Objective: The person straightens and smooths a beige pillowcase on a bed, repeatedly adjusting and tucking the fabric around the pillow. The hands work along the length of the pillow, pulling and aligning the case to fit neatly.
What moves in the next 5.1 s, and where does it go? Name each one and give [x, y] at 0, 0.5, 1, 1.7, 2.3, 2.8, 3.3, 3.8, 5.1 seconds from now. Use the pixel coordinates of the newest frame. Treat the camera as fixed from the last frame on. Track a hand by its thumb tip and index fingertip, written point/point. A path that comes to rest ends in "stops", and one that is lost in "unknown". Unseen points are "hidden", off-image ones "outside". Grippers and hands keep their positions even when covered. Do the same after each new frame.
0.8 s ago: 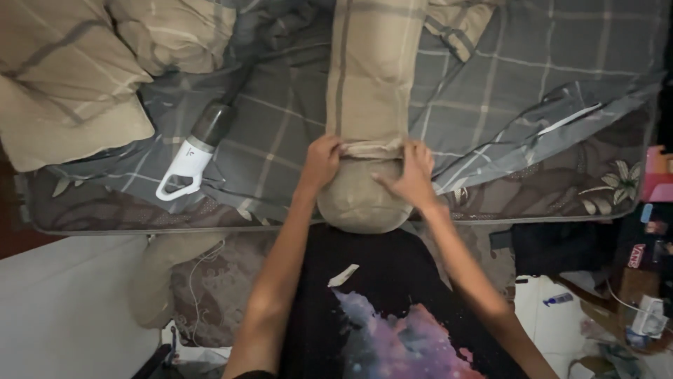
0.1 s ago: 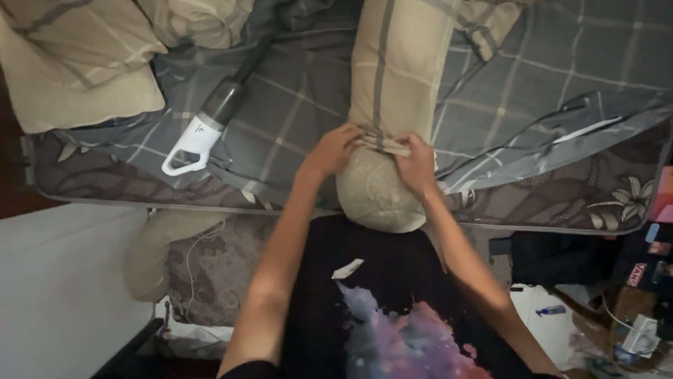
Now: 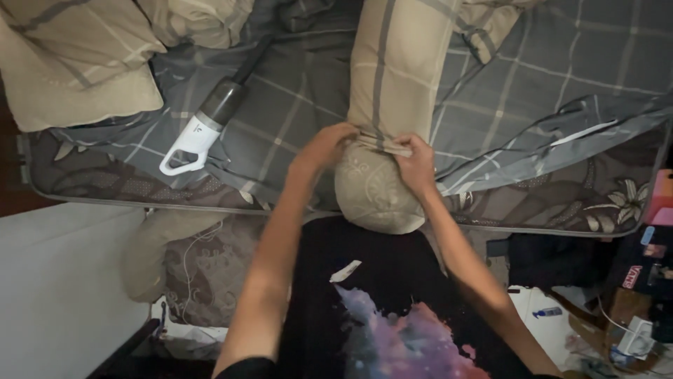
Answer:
bolster pillow in beige plaid pillowcase: [391, 103] [387, 103] [390, 105] [396, 102] [397, 100] [390, 101] [400, 104] [410, 110] [411, 104]
left hand: [350, 142]/[356, 132] [358, 140]/[360, 137] [410, 138]/[410, 134] [369, 141]/[370, 133] [393, 139]/[396, 136] [365, 143]/[365, 133] [383, 130]/[387, 126] [379, 167]/[390, 148] [388, 148]/[398, 138]
right hand: [392, 149]/[395, 142] [411, 156]/[413, 151] [405, 154]/[414, 136] [403, 153]/[416, 161] [420, 146]/[421, 147] [422, 145]/[418, 141] [380, 161]/[400, 122] [409, 159]/[410, 155] [399, 150]/[401, 134]

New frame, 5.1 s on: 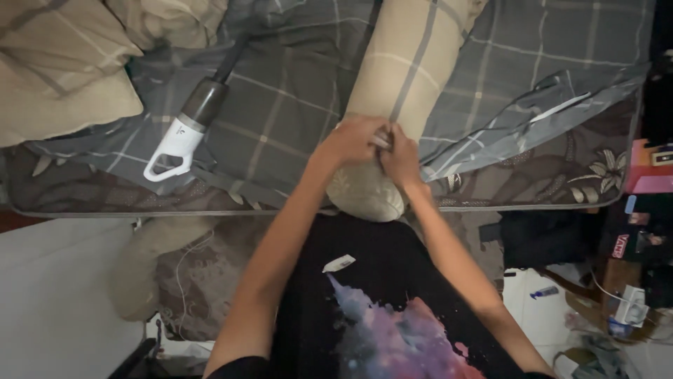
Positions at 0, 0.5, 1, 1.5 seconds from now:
bolster pillow in beige plaid pillowcase: [393, 97] [391, 100] [386, 100] [375, 94]
left hand: [374, 142]/[383, 132] [348, 142]/[354, 134] [379, 178]/[385, 167] [367, 171]/[370, 155]
right hand: [385, 144]/[386, 128] [352, 171]/[370, 151] [382, 179]/[386, 170] [395, 171]/[392, 166]

